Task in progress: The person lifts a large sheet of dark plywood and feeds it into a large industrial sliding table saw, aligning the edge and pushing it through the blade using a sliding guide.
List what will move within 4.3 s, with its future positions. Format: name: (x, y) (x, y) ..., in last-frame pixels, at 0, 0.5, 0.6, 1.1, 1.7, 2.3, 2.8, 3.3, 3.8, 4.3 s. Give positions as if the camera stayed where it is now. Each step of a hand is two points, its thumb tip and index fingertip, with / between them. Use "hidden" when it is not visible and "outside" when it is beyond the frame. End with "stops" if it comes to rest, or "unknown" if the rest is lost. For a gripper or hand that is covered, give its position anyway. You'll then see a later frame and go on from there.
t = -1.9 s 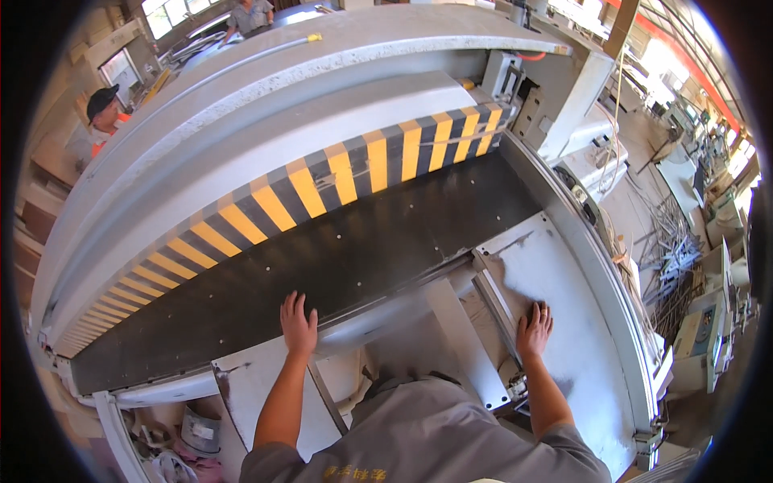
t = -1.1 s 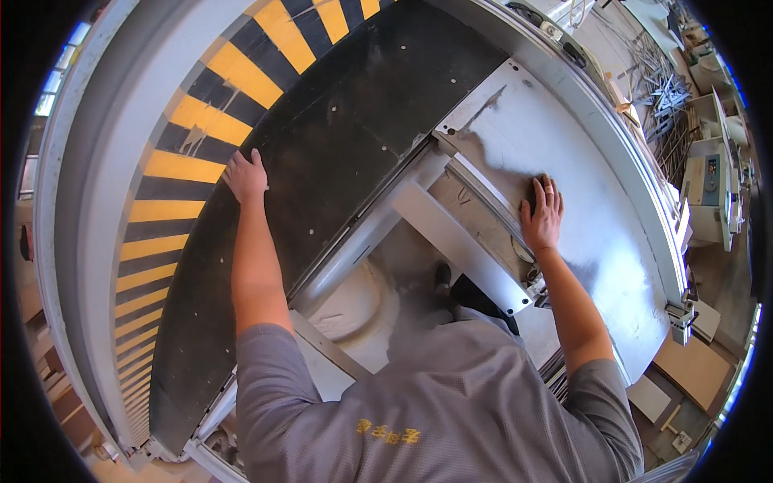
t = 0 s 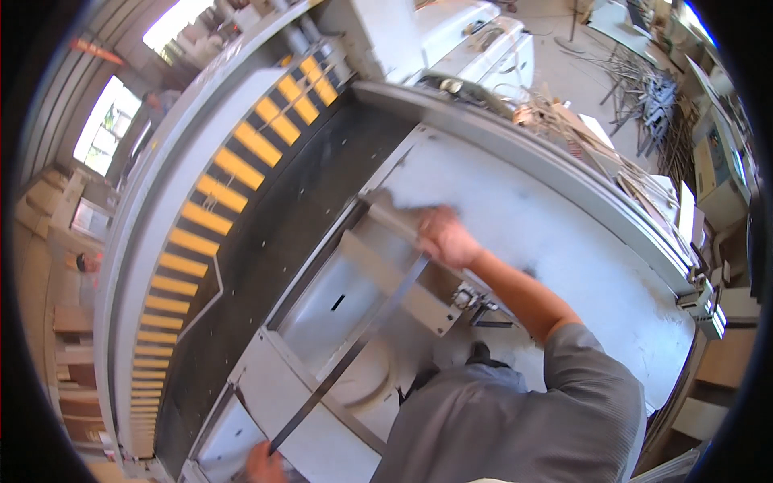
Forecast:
large dark plywood sheet with TRX print: hidden hidden hidden hidden hidden hidden hidden hidden (225, 318) (254, 340)
long thin dark plywood strip: (356, 348) (579, 149) (617, 102) hidden hidden hidden hidden hidden hidden hidden
left hand: (275, 456)/(262, 444) (193, 430)/(167, 420) (236, 399)/(213, 381) (321, 384)/(315, 373) (285, 359)/(264, 353) (258, 363)/(240, 360) unknown
right hand: (424, 247)/(424, 236) (492, 302)/(472, 327) (644, 195)/(619, 186) (624, 194)/(617, 185) (459, 216)/(473, 196) (470, 215)/(482, 200) (470, 214)/(485, 199) (473, 214)/(488, 198) (471, 212)/(483, 196) (422, 232)/(422, 221)

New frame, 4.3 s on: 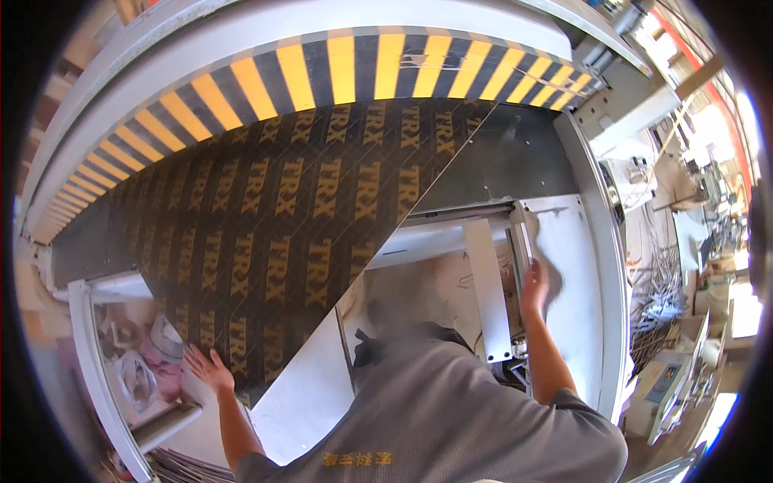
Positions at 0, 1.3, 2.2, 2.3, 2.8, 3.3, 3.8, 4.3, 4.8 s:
large dark plywood sheet with TRX print: (272, 217) (327, 251) (490, 311) (512, 301) (568, 229) (496, 125) (479, 93) (471, 88) (462, 90)
left hand: (209, 352)/(187, 347) (184, 380)/(180, 385) (354, 354)/(331, 321) (365, 353)/(344, 318) (349, 300)/(340, 260) (345, 219)/(342, 180) (357, 145)/(345, 114) (356, 124)/(335, 109) (350, 116)/(335, 108)
right hand: (523, 269)/(527, 261) (403, 326)/(403, 326) (463, 287)/(481, 264) (464, 284)/(482, 262) (459, 240)/(477, 221) (534, 228)/(551, 227) stops

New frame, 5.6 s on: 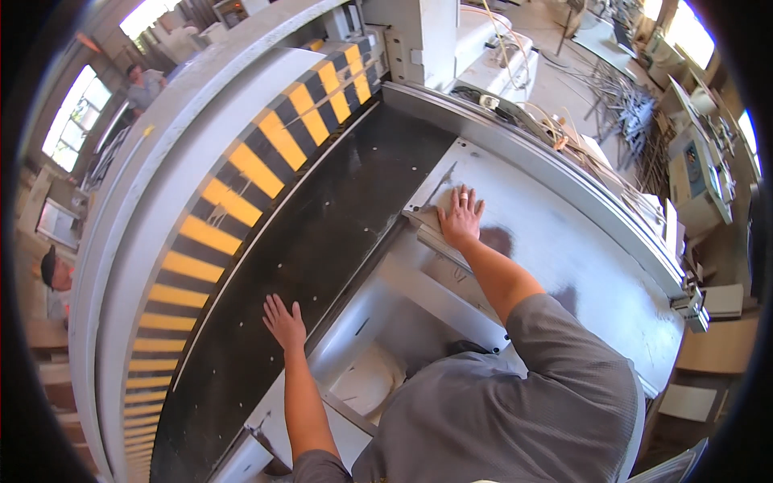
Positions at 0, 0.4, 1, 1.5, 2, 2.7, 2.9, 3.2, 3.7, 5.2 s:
left hand: (294, 304)/(272, 295) (275, 421)/(258, 427) (294, 445)/(285, 457) (295, 447)/(285, 459) (295, 448)/(285, 459) (290, 445)/(283, 458) (289, 440)/(281, 457) (291, 441)/(283, 455) (291, 441)/(282, 452) (270, 455)/(263, 467)
right hand: (441, 207)/(457, 187) (458, 219)/(473, 198) (520, 225)/(538, 212) unknown

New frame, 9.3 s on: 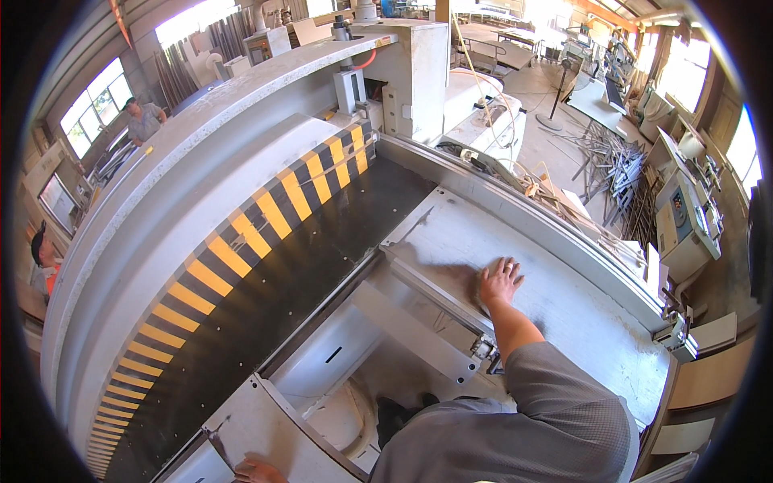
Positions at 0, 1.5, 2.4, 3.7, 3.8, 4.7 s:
long thin dark plywood strip: hidden hidden (241, 282) (358, 359) (330, 351) (569, 241)
left hand: (247, 458)/(237, 466) (257, 460)/(244, 466) (275, 305)/(265, 295) outside outside (609, 179)/(649, 157)

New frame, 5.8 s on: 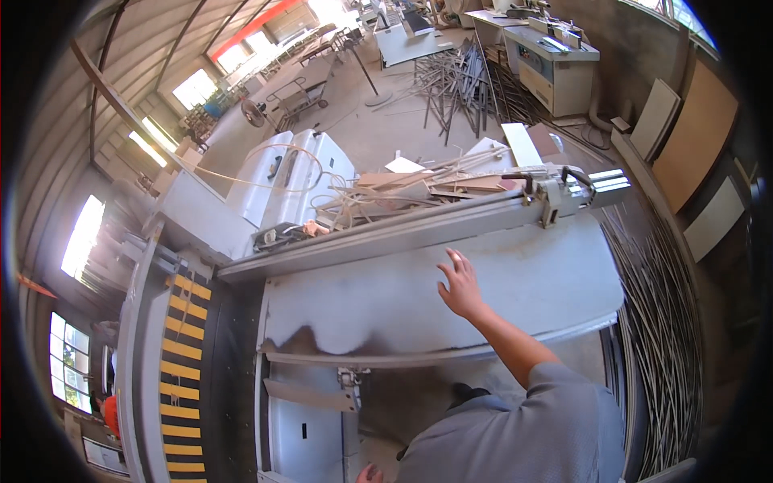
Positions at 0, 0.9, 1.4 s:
left hand: (380, 468)/(367, 458) outside outside
right hand: (441, 284)/(440, 264) (471, 326)/(467, 302) (474, 331)/(463, 310)

